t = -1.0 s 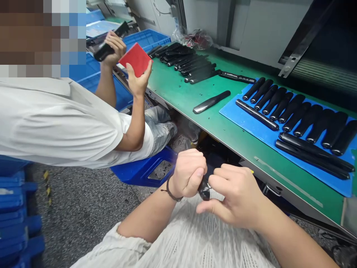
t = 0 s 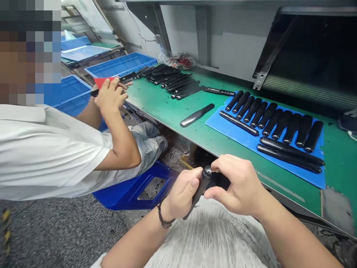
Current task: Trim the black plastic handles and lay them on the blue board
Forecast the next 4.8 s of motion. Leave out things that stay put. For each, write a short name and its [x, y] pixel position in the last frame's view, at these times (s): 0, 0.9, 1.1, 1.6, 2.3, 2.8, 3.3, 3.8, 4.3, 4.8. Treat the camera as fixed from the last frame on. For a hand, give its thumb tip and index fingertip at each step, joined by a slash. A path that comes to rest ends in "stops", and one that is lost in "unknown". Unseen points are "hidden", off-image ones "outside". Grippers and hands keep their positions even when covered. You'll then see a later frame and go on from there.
yellow utility knife: [215, 170] [251, 173] [246, 177] [244, 183] [239, 185] [236, 188] [220, 167] [259, 133] [327, 68] [347, 152]
black plastic handle: [200, 190] [201, 188] [201, 184] [203, 177] [196, 165] [190, 159] [177, 135] [201, 105] [195, 108] [195, 108]
black plastic handle: hidden hidden hidden hidden hidden hidden hidden hidden [339, 48] [292, 135]
left hand: [199, 178]/[198, 192] [202, 163]/[206, 181] [202, 155]/[205, 174] [202, 147]/[205, 167] [191, 131]/[199, 150] [181, 131]/[190, 141] [171, 112]/[173, 126] [207, 101]/[202, 109] [218, 95]/[217, 90] [282, 151]/[293, 135]
right hand: [202, 194]/[214, 178] [197, 186]/[215, 182] [197, 191]/[213, 186] [200, 194]/[214, 194] [190, 212]/[210, 200] [192, 203]/[209, 201] [218, 168]/[215, 162] [254, 131]/[255, 127] [324, 64]/[317, 72] [321, 151]/[313, 129]

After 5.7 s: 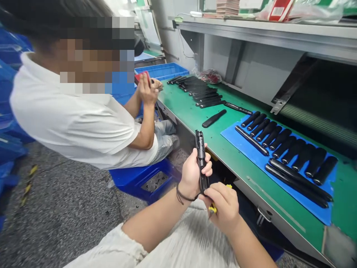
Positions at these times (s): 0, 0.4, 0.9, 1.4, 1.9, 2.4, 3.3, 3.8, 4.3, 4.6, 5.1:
yellow utility knife: [214, 208] [233, 197] [302, 164] [300, 168] [276, 184] [267, 189] [245, 198] [212, 189] [229, 202] [216, 186] [248, 177]
black plastic handle: [201, 160] [208, 162] [219, 180] [225, 184] [227, 176] [226, 170] [204, 155] [200, 160] [202, 178] [205, 184] [208, 184]
left hand: [197, 147]/[208, 145] [207, 150]/[220, 147] [221, 175]/[227, 163] [225, 179]/[234, 166] [230, 168]/[235, 159] [230, 161]/[235, 153] [206, 143]/[206, 150] [200, 145]/[201, 147] [202, 167]/[201, 179] [204, 170]/[201, 180] [208, 170]/[203, 180]
right hand: [204, 198]/[204, 195] [223, 186]/[223, 180] [245, 170]/[253, 166] [242, 166]/[257, 172] [226, 179]/[239, 182] [218, 188]/[231, 188] [208, 189]/[215, 190] [203, 186]/[204, 182] [214, 187]/[216, 177] [210, 189]/[214, 186] [202, 195]/[220, 193]

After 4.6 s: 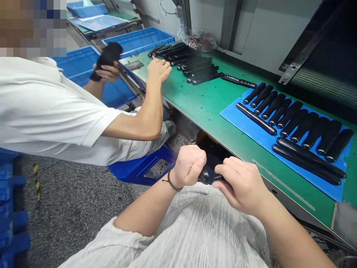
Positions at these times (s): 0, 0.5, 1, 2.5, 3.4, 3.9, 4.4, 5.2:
yellow utility knife: [219, 177] [259, 164] [272, 172] [269, 176] [249, 186] [249, 183] [219, 163] [224, 190]
black plastic handle: [205, 176] [209, 175] [220, 164] [215, 182] [205, 164] [196, 152] [185, 150] [210, 175]
left hand: [203, 160]/[201, 171] [208, 160]/[204, 171] [216, 157]/[215, 173] [219, 146]/[217, 167] [202, 126]/[207, 148] [180, 129]/[189, 135] [172, 133]/[179, 137] [210, 166]/[205, 166]
right hand: [212, 183]/[216, 176] [203, 191]/[224, 184] [218, 171]/[232, 179] [212, 182]/[228, 179] [194, 211]/[216, 197] [202, 184]/[217, 189] [216, 164]/[215, 157] [211, 183]/[213, 179]

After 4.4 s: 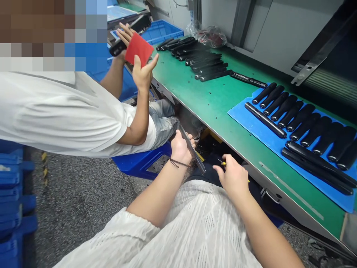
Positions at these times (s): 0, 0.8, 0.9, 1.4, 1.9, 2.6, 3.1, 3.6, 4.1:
yellow utility knife: [224, 163] [231, 192] [234, 184] [228, 185] [279, 191] [285, 181] [288, 182] [271, 177] outside
black plastic handle: [191, 147] [222, 175] [220, 176] [229, 183] [233, 177] [239, 173] [249, 168] [243, 162] [230, 110]
left hand: [178, 129]/[185, 135] [217, 167]/[212, 166] [217, 168]/[211, 173] [226, 172]/[213, 175] [224, 164]/[217, 174] [231, 159]/[218, 174] [239, 161]/[228, 178] [239, 158]/[228, 171] [232, 110]/[229, 103]
right hand: [220, 164]/[221, 157] [218, 184]/[221, 180] [224, 186]/[225, 177] [216, 198]/[232, 195] [221, 191]/[237, 195] [228, 184]/[244, 185] [235, 175]/[247, 183] [262, 167]/[262, 172] outside

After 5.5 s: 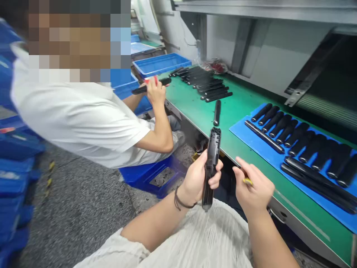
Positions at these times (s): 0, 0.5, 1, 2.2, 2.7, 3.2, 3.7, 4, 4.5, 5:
yellow utility knife: [247, 181] [227, 213] [233, 185] [232, 162] [295, 160] [274, 175] [268, 181] [259, 187] [245, 187] [219, 180]
black plastic handle: [211, 168] [210, 162] [215, 161] [211, 169] [224, 180] [225, 174] [224, 171] [220, 164] [202, 159] [192, 157]
left hand: [208, 149]/[218, 165] [206, 145]/[214, 158] [213, 160]/[219, 150] [212, 157]/[218, 150] [224, 171]/[228, 158] [227, 161]/[232, 155] [226, 157]/[232, 151] [223, 151]/[227, 146] [200, 142]/[205, 148] [187, 146]/[192, 147]
right hand: [235, 170]/[237, 161] [215, 203]/[214, 205] [219, 176]/[216, 184] [238, 164]/[231, 160] [230, 163]/[251, 162] [221, 178]/[238, 177] [216, 187]/[233, 187] [207, 202]/[225, 193] [203, 192]/[215, 193] [219, 183]/[218, 174]

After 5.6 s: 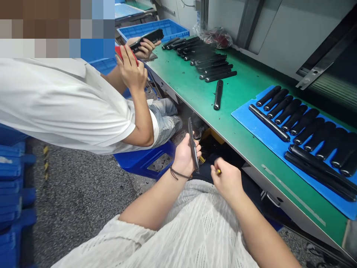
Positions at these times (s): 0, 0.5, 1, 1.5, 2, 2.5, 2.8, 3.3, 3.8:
yellow utility knife: [218, 171] [223, 191] [233, 190] [271, 183] [278, 185] [247, 177] [249, 169] [293, 183] [273, 190]
black plastic handle: [193, 146] [207, 160] [214, 182] [220, 189] [224, 181] [220, 190] [225, 194] [229, 192] [228, 179]
left hand: [189, 133]/[195, 135] [200, 137]/[201, 139] [214, 168]/[213, 179] [222, 176]/[218, 185] [222, 167]/[220, 181] [225, 158]/[225, 178] [232, 165]/[228, 186] [239, 159]/[232, 178] [230, 143]/[229, 165]
right hand: [211, 168]/[212, 170] [208, 178]/[209, 178] [236, 186]/[225, 187] [211, 202]/[230, 196] [215, 192]/[233, 187] [240, 178]/[238, 173] [235, 179]/[248, 179] [229, 178]/[245, 181] [221, 194]/[232, 193]

